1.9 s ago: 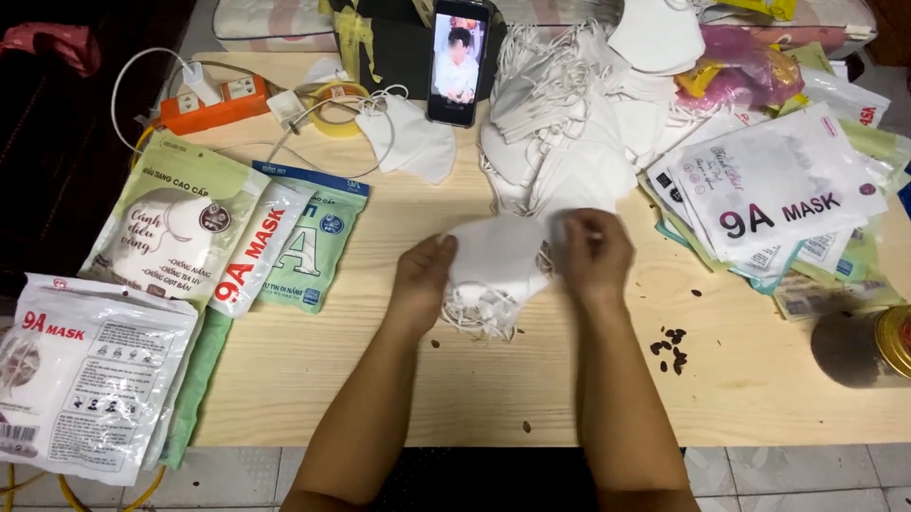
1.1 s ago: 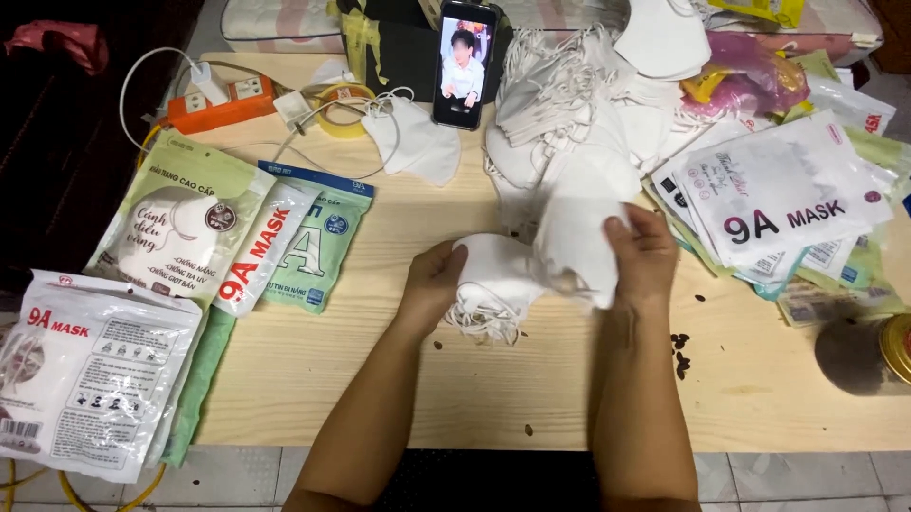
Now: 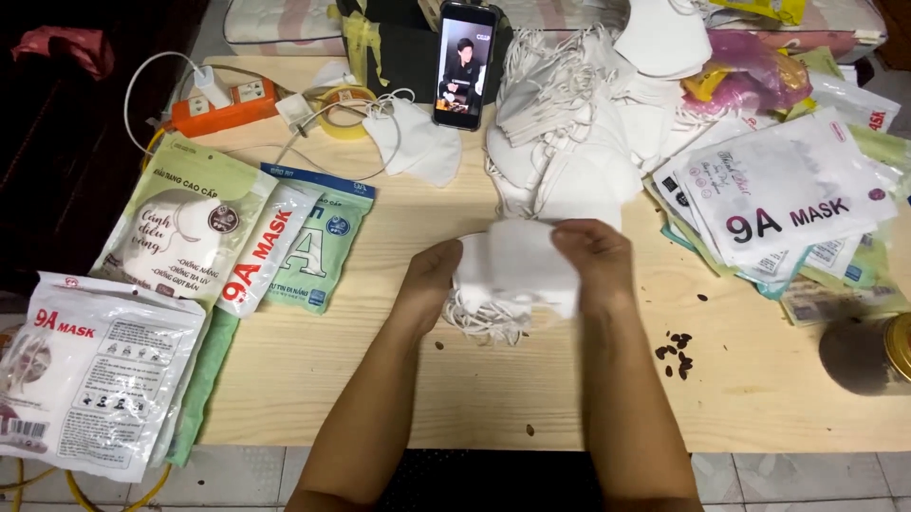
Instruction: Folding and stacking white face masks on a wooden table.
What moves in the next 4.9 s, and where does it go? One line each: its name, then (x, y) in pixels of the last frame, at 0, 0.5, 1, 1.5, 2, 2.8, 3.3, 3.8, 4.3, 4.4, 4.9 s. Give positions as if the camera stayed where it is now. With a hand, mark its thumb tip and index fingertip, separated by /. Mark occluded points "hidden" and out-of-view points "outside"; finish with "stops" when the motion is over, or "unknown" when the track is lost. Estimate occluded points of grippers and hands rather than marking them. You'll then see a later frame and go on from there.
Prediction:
stack of white face masks: (492, 284) (463, 276) (438, 242) (488, 275) (499, 289) (501, 288) (500, 287) (493, 284) (495, 290) stops
left hand: (460, 242)/(476, 241) (398, 224)/(412, 228) (403, 221)/(414, 215) (463, 246)/(471, 236) (473, 253)/(487, 245) (475, 254)/(486, 246) (474, 254)/(484, 245) (465, 250)/(474, 242) (470, 251)/(482, 242) (471, 254)/(484, 246) (476, 255)/(485, 244)
right hand: (551, 236)/(558, 222) (496, 265)/(514, 239) (524, 277)/(540, 237) (615, 218)/(626, 215) (512, 262)/(515, 247) (580, 240)/(610, 220) (579, 244)/(599, 233) (589, 228)/(614, 225) (502, 277)/(509, 259) (496, 278)/(502, 260) (573, 243)/(608, 219)

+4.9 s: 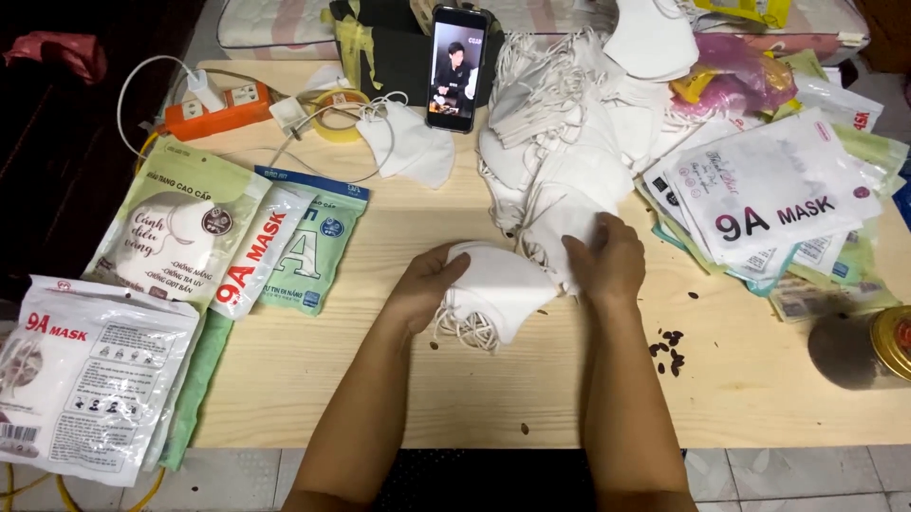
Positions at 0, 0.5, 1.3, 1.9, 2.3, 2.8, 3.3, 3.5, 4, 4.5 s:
left hand: (471, 255)/(480, 245) (472, 260)/(477, 241) (465, 250)/(473, 242) (470, 263)/(469, 243) (464, 249)/(471, 240) (478, 263)/(478, 243) (471, 262)/(469, 243) (468, 253)/(472, 241) (471, 279)/(474, 251) (472, 269)/(474, 244)
right hand: (567, 243)/(600, 219) (566, 251)/(590, 228) (491, 277)/(500, 248) (572, 252)/(577, 238) (511, 271)/(518, 256) (565, 243)/(608, 212) (601, 215)/(612, 212) (519, 258)/(527, 241) (637, 343)/(650, 334) (671, 346)/(658, 341)

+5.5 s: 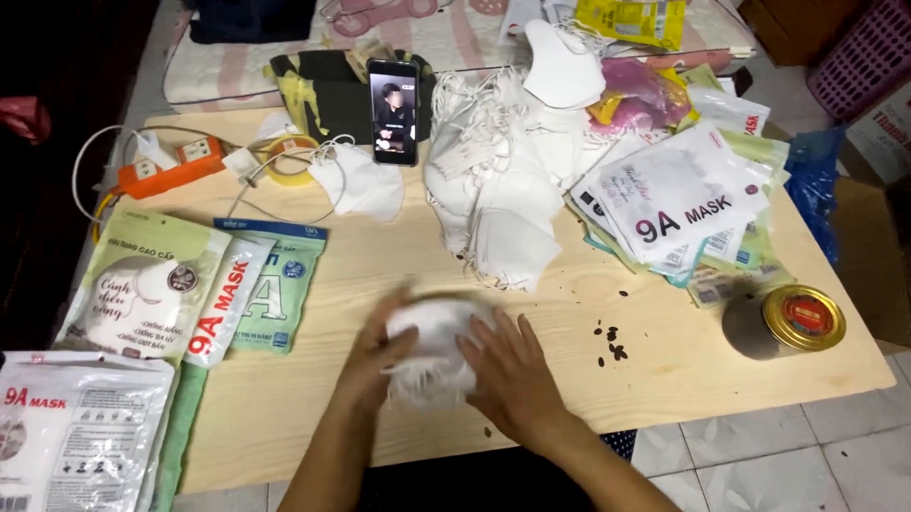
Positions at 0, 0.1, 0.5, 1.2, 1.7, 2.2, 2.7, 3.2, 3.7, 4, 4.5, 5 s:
stack of white face masks: (438, 348) (443, 382) (435, 383) (444, 358) (424, 274) (437, 277) (421, 282) (416, 293) stops
left hand: (418, 334)/(412, 285) (423, 359)/(434, 333) (388, 375)/(395, 333) (381, 343)/(408, 329) (411, 279)/(394, 249) (403, 290)/(396, 238) (398, 253)/(398, 252) (384, 251)/(408, 252) (377, 254)/(414, 254) (380, 253)/(416, 258) (389, 252)/(419, 257) (394, 249)/(418, 253)
right hand: (472, 397)/(458, 343) (489, 411)/(456, 364) (460, 406)/(455, 350) (458, 356)/(450, 335) (474, 268)/(470, 236) (455, 276)/(460, 252) (429, 288)/(438, 263) (446, 281)/(435, 268) (443, 278)/(437, 256) (432, 284)/(420, 275) (441, 290)/(439, 274) (429, 303)/(428, 277)

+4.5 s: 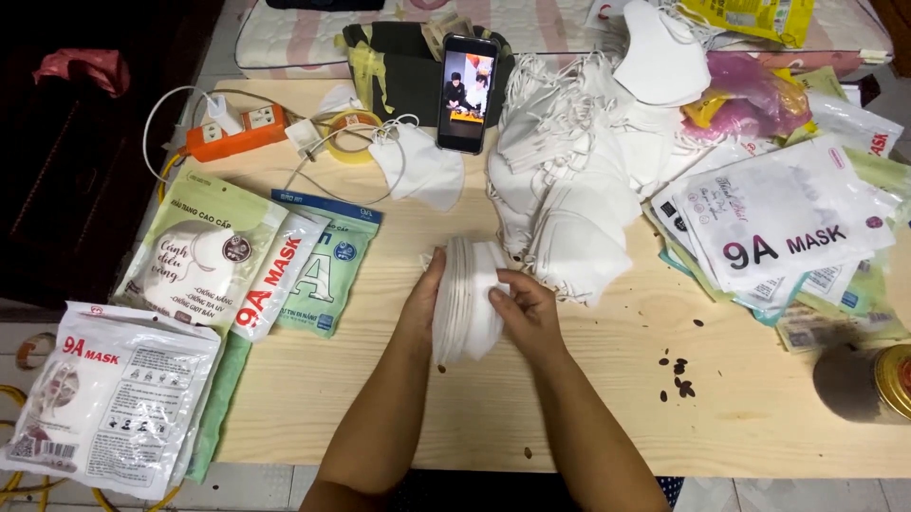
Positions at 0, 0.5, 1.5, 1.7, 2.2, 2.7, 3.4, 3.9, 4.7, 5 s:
right hand: (498, 294)/(497, 276) (485, 307)/(487, 279) (490, 286)/(484, 269) (482, 298)/(486, 271) (494, 282)/(492, 251) (482, 297)/(484, 268) (487, 292)/(483, 264) (490, 289)/(482, 267) (489, 292)/(488, 271) (496, 283)/(488, 256)

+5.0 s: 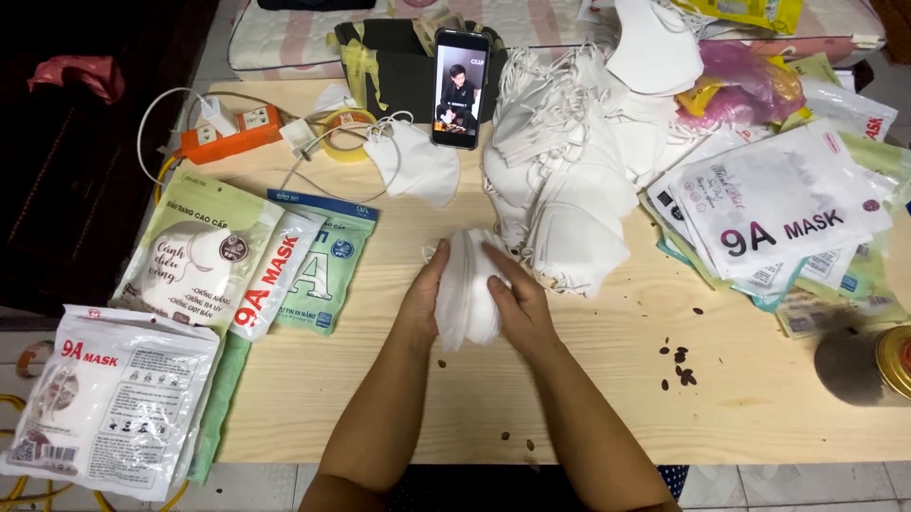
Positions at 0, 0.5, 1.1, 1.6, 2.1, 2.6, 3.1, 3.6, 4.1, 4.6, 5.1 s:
stack of white face masks: (468, 287) (469, 287) (470, 288) (471, 289) (471, 286) (476, 288) (490, 254) (470, 265) (467, 263) (461, 248) (446, 244)
left hand: (453, 238)/(479, 242) (457, 237)/(478, 244) (457, 237)/(476, 243) (458, 237)/(480, 243) (454, 238)/(478, 244) (461, 241)/(469, 245) (468, 277)/(469, 249) (472, 295)/(465, 262) (471, 285)/(465, 257) (473, 264)/(454, 243) (459, 260)/(439, 230)
right hand: (493, 278)/(485, 251) (478, 288)/(478, 261) (477, 292)/(482, 260) (485, 283)/(486, 249) (494, 279)/(497, 242) (484, 281)/(507, 230) (513, 266)/(556, 222) (476, 293)/(499, 231) (503, 279)/(515, 228) (706, 271)/(737, 233) (725, 262)/(724, 251)

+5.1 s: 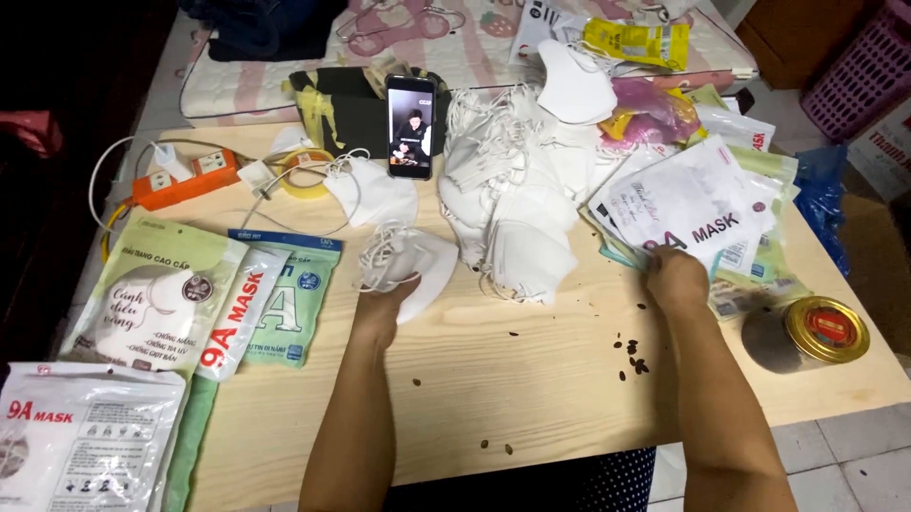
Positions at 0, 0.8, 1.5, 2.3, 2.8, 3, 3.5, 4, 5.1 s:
stack of white face masks: (408, 267) (359, 263) (341, 323) (591, 359) (586, 354) (586, 355) (590, 357) (531, 334) (457, 348)
white plastic pouch with purple 9A MASK lettering: (683, 205) (649, 197) (433, 343) (423, 338) (422, 339) (421, 341) (408, 341) (403, 345) (375, 368)
left hand: (422, 280)/(400, 254) (372, 257)/(360, 245) (349, 331)/(334, 332) (512, 359)/(484, 322) (489, 348)/(467, 336) (494, 350)/(468, 332) (472, 341)/(468, 323) (458, 334)/(468, 335) (429, 373)/(424, 351)
right hand: (657, 261)/(654, 252) (639, 245)/(633, 230) (439, 350)/(419, 312) (589, 374)/(598, 358) (587, 369)/(598, 353) (586, 367)/(597, 352) (591, 367)/(601, 353) (527, 351)/(537, 338) (477, 378)/(473, 348)

